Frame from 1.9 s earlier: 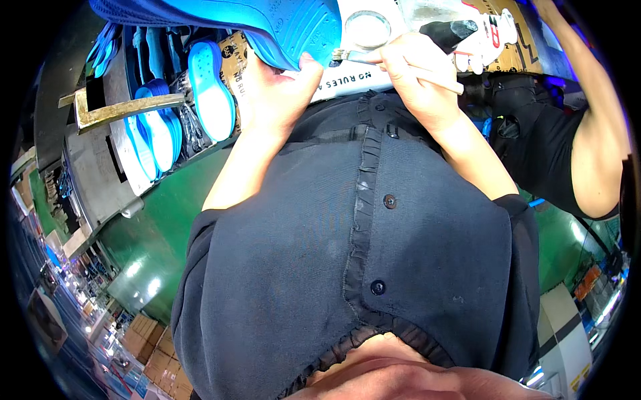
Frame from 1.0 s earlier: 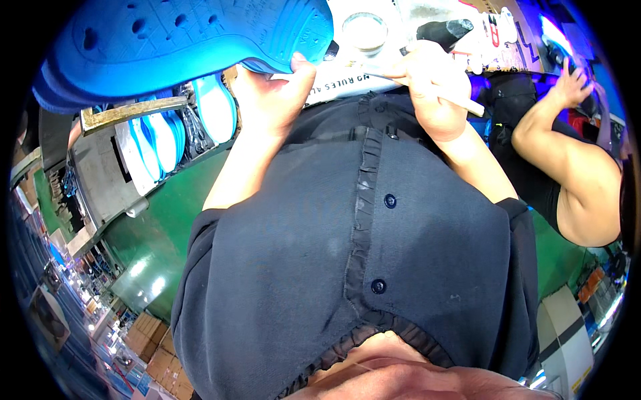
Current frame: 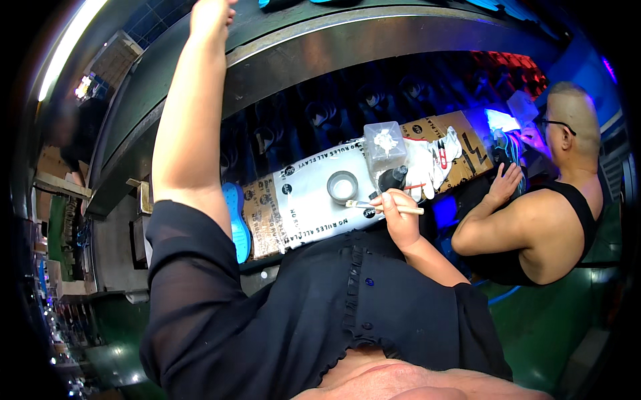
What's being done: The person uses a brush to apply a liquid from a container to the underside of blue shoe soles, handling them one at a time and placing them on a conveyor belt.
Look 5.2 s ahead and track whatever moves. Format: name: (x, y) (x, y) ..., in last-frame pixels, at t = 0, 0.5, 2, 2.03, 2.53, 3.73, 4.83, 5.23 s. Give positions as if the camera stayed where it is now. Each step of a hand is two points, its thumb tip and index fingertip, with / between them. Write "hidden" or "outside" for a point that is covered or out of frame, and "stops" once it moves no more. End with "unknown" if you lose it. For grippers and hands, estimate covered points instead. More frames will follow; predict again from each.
wooden-handled brush: (385, 207) (389, 187) (380, 186) (380, 186) (350, 211) (363, 212) (375, 206) (373, 204)
blue shoe sole: (236, 222) (236, 218) (254, 174) (255, 176) (268, 184) (259, 185) (243, 19) hidden
left hand: outside (229, 238)/(219, 228) (285, 205)/(272, 194) (286, 204)/(273, 192) (298, 207)/(283, 192) (297, 209)/(290, 198) (229, 13)/(236, 19) (181, 49)/(186, 41)
right hand: (385, 195)/(376, 203) (388, 175)/(381, 184) (376, 177)/(368, 179) (375, 179)/(367, 180) (342, 208)/(340, 208) (357, 203)/(352, 205) (374, 196)/(369, 204) (376, 193)/(369, 202)

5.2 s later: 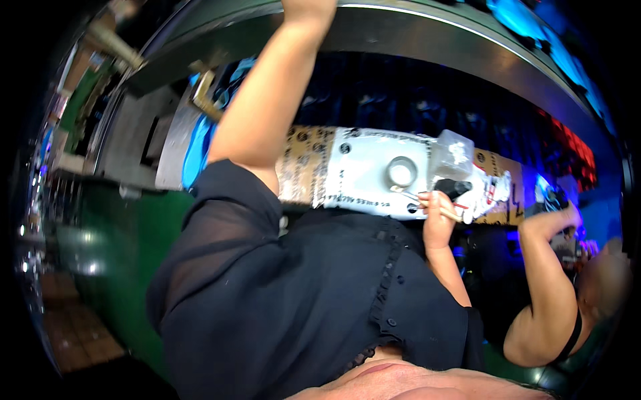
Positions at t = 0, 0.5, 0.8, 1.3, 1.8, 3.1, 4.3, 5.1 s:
wooden-handled brush: (426, 202) (410, 191) (409, 193) (409, 194) (410, 194) (416, 194) (433, 195) (409, 196)
blue shoe sole: (220, 151) (220, 151) (219, 150) (221, 151) (200, 147) (284, 159) (308, 119) (346, 130)
left hand: outside (202, 182)/(199, 189) (211, 168)/(215, 172) (204, 167)/(214, 169) (185, 165)/(184, 164) (253, 194)/(252, 192) (311, 160)/(307, 152) (355, 168)/(347, 145)
right hand: (433, 193)/(422, 198) (416, 178)/(404, 185) (413, 180)/(402, 186) (409, 180)/(398, 186) (409, 181)/(399, 187) (409, 186)/(399, 190) (439, 185)/(425, 186) (403, 185)/(397, 187)

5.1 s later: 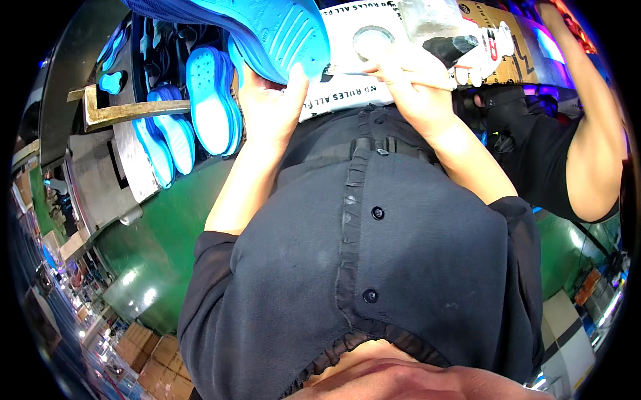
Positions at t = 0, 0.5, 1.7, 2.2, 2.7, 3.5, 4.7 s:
wooden-handled brush: (396, 74) (395, 73) (388, 81) (397, 76) (434, 75) (431, 72) (419, 73)
blue shoe sole: (255, 28) (254, 32) (212, 43) (260, 43) outside hidden hidden
right hand: (379, 62)/(373, 67) (378, 65)/(376, 70) (374, 70)/(366, 77) (386, 66)/(376, 69) (424, 59)/(412, 63) (434, 57)/(420, 65) (416, 58)/(401, 65)

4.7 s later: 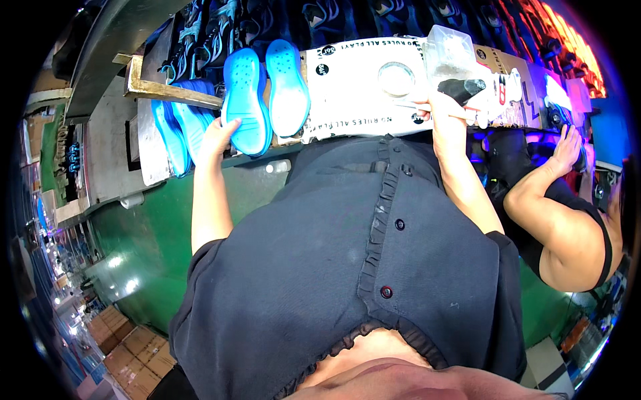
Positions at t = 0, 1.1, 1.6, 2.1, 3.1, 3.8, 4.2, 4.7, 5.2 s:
wooden-handled brush: (433, 108) (423, 120) (420, 118) (414, 115) (459, 113) (446, 112) (445, 107) (420, 82) (422, 80)
blue shoe sole: (245, 100) (315, 53) (316, 58) (296, 54) outside hidden hidden hidden hidden
left hand: (239, 120)/(230, 117) (338, 93)/(312, 65) (338, 96)/(313, 65) (338, 97)/(319, 69) (279, 44)/(231, 17) unknown
right hand: (431, 95)/(418, 99) (411, 107)/(405, 111) (411, 107)/(405, 106) (405, 104)/(399, 107) (447, 99)/(433, 100) (452, 99)/(435, 105) (452, 95)/(436, 101) (405, 77)/(407, 78) (412, 73)/(409, 74)

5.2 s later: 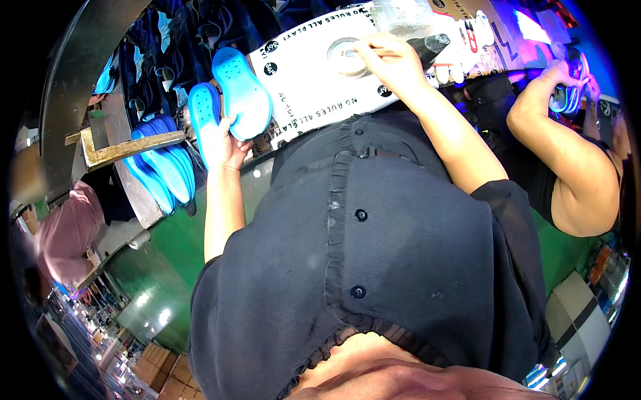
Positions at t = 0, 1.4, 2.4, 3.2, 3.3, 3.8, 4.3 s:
wooden-handled brush: (376, 52) (360, 90) (391, 89) (412, 76) (410, 75) stops
blue shoe sole: (241, 93) (195, 71) (182, 94) (233, 82) (237, 85) (244, 84) (163, 113)
left hand: (234, 115)/(238, 113) (279, 100)/(260, 84) (283, 100)/(271, 87) (251, 96)/(255, 86) (249, 96)/(257, 88) (247, 99)/(259, 87) (214, 112)/(199, 105)
right hand: (363, 47)/(359, 49) (346, 87)/(343, 89) (376, 75)/(365, 80) (409, 60)/(387, 61) (409, 59)/(387, 62) (410, 61)/(388, 65) (405, 63)/(386, 65)

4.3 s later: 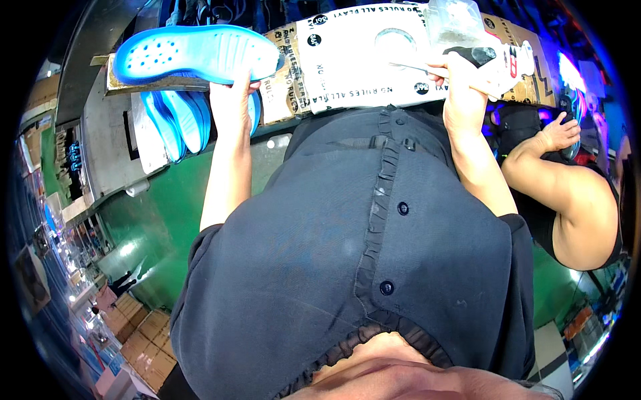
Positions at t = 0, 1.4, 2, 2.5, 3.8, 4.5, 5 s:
wooden-handled brush: (446, 74) (446, 79) (450, 80) (446, 77) (447, 81) (441, 78) (411, 71)
blue shoe sole: (197, 55) (361, 31) (261, 19) (283, 41) hidden hidden hidden
blue shoe sole: (253, 112) (253, 112) (253, 112) (253, 112) (253, 112) (253, 112) (239, 93)
left hand: (248, 67)/(233, 59) (329, 32)/(331, 16) (306, 50)/(296, 41) (290, 56)/(299, 49) unknown
right hand: (447, 61)/(428, 60) (445, 65)/(429, 67) (452, 65)/(432, 66) (450, 63)/(430, 63) (456, 66)/(437, 73) (450, 64)/(431, 72) (410, 56)/(394, 68)

